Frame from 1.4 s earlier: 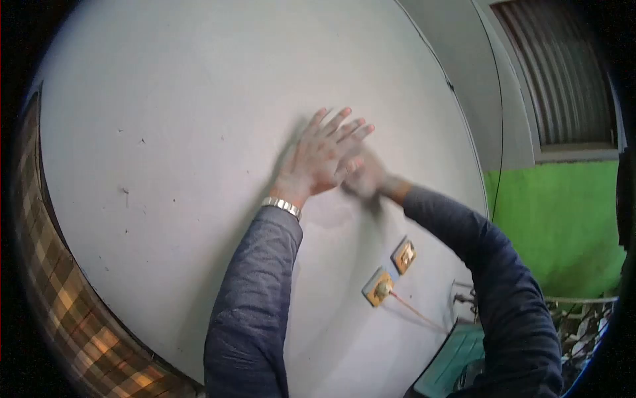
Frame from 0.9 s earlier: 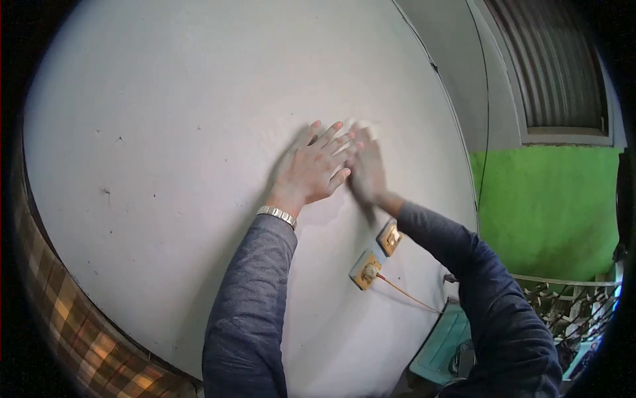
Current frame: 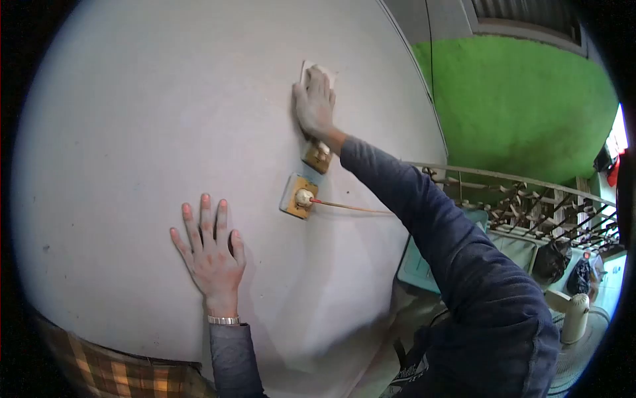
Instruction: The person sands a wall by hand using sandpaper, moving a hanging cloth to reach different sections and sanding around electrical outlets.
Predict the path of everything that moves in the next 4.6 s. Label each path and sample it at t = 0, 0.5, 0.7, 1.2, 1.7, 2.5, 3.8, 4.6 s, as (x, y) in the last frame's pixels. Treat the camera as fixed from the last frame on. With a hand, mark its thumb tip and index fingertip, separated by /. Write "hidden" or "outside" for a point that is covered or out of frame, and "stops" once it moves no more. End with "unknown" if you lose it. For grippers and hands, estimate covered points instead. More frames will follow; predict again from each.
white sandpaper sheet: (317, 78) (320, 90) (373, 123) (317, 84) (319, 81) (303, 75) (306, 22) (242, 61)
left hand: (235, 230)/(224, 198) (248, 214)/(238, 184) (249, 211)/(238, 184) (247, 208)/(236, 183) (259, 211)/(246, 198) (278, 212)/(268, 200) (309, 188)/(278, 172) (310, 189)/(279, 174)
right hand: (294, 88)/(309, 68) (322, 108)/(328, 89) (347, 118)/(357, 102) (311, 99)/(308, 75) (312, 91)/(313, 68) (300, 92)/(301, 65) (286, 63)/(269, 50) (256, 62)/(233, 57)

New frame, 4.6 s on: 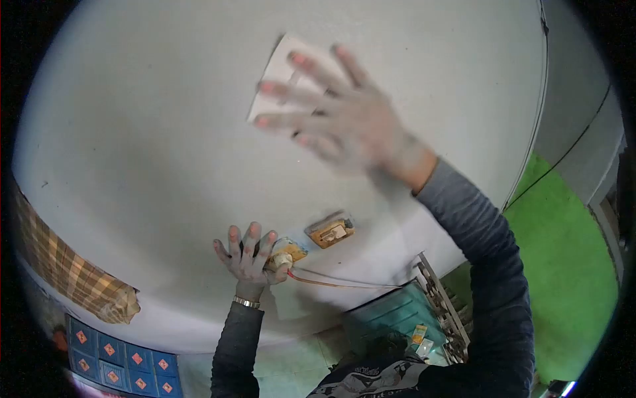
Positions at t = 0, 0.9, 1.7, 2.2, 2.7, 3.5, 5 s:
white sandpaper sheet: (296, 84) (380, 206) (394, 235) (387, 243) (379, 251) (418, 237) (190, 218)
left hand: (289, 262)/(272, 227) (290, 262)/(277, 225) (292, 267)/(275, 226) (294, 268)/(279, 225) (296, 269)/(282, 225) (293, 266)/(280, 224) (169, 299)/(162, 289)
right hand: (315, 97)/(289, 70) (372, 223)/(368, 201) (383, 244)/(397, 222) (377, 253)/(376, 235) (371, 257)/(380, 240) (385, 246)/(395, 232) (193, 251)/(178, 232)

